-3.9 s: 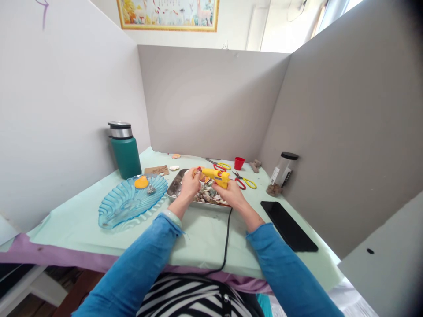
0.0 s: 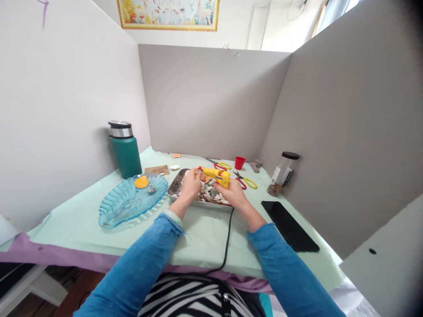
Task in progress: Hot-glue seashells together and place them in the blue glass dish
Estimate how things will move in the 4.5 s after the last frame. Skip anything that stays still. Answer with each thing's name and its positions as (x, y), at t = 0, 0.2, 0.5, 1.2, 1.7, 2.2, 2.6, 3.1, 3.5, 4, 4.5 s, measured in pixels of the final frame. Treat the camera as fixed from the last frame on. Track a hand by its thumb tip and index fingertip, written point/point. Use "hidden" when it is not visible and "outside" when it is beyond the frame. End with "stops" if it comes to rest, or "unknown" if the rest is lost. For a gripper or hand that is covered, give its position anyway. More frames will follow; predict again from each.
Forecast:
yellow hot glue gun: (219, 175) (219, 175) (220, 175) (220, 175) (219, 175) (220, 175) (221, 174) (221, 174) (231, 167) stops
orange seashell piece: hidden hidden (198, 172) (198, 172) (198, 172) (198, 172) (197, 171) (197, 170) (207, 176) (210, 180) (211, 181)
right hand: (215, 184)/(218, 188) (215, 184)/(217, 187) (216, 182)/(217, 185) (215, 183)/(217, 186) (215, 183)/(219, 189) (215, 183)/(219, 189) (215, 182)/(217, 187) (216, 182)/(217, 186) (220, 176)/(222, 173) stops

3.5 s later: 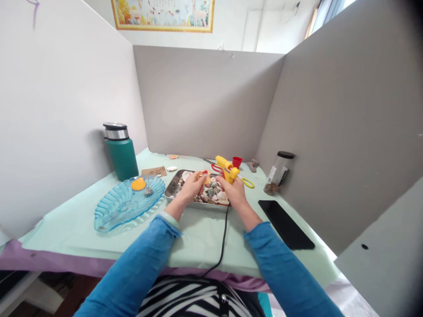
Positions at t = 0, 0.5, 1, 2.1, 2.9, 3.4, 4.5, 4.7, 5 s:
yellow hot glue gun: (227, 167) (227, 168) (227, 168) (226, 170) (225, 169) (225, 169) (219, 174) stops
orange seashell piece: (204, 177) (208, 180) (208, 181) (208, 183) (207, 183) (207, 183) (193, 174) stops
left hand: (209, 175)/(208, 178) (211, 177)/(211, 182) (211, 176)/(210, 183) (212, 176)/(209, 185) (214, 177)/(212, 182) (213, 177)/(211, 182) (201, 169)/(200, 172) (199, 168)/(198, 172) (196, 169)/(197, 171)
right hand: (217, 176)/(219, 173) (217, 177)/(219, 174) (217, 179)/(219, 175) (216, 178)/(218, 175) (215, 178)/(218, 175) (216, 177)/(218, 174) (210, 182)/(212, 185) stops

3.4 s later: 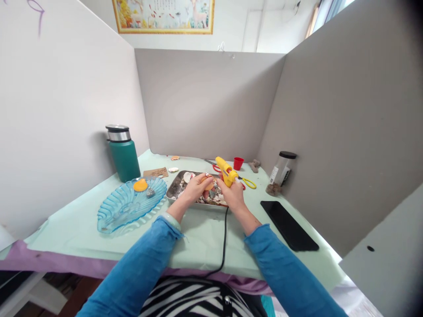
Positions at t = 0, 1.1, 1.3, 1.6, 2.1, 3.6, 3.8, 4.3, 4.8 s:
yellow hot glue gun: (227, 170) (220, 175) stops
orange seashell piece: (209, 184) (195, 175) (194, 173) (192, 173) (193, 173) stops
left hand: (214, 177)/(212, 183) (202, 169)/(201, 173) (200, 169)/(199, 173) (198, 169)/(198, 172) (200, 169)/(199, 172) (203, 170)/(202, 176) (203, 171)/(202, 177) (203, 169)/(201, 175) (204, 171)/(200, 174)
right hand: (218, 178)/(220, 175) (211, 183)/(213, 186) (211, 184)/(213, 187) (212, 182)/(214, 186) stops

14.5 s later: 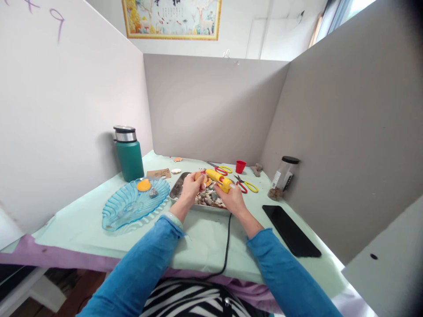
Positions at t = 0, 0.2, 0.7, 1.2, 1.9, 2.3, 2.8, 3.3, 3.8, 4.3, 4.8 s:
yellow hot glue gun: (221, 179) (221, 178) (220, 179) (219, 180) (219, 180) (230, 174) (230, 173) (223, 176) stops
orange seashell piece: (199, 176) (200, 176) (196, 176) (197, 176) (199, 177) (204, 179) (210, 183) (207, 186) stops
left hand: (206, 176)/(205, 178) (207, 176)/(205, 179) (203, 174)/(202, 177) (203, 171)/(200, 176) (206, 176)/(205, 179) (210, 176)/(208, 179) (216, 179)/(214, 181) (211, 172)/(213, 180) stops

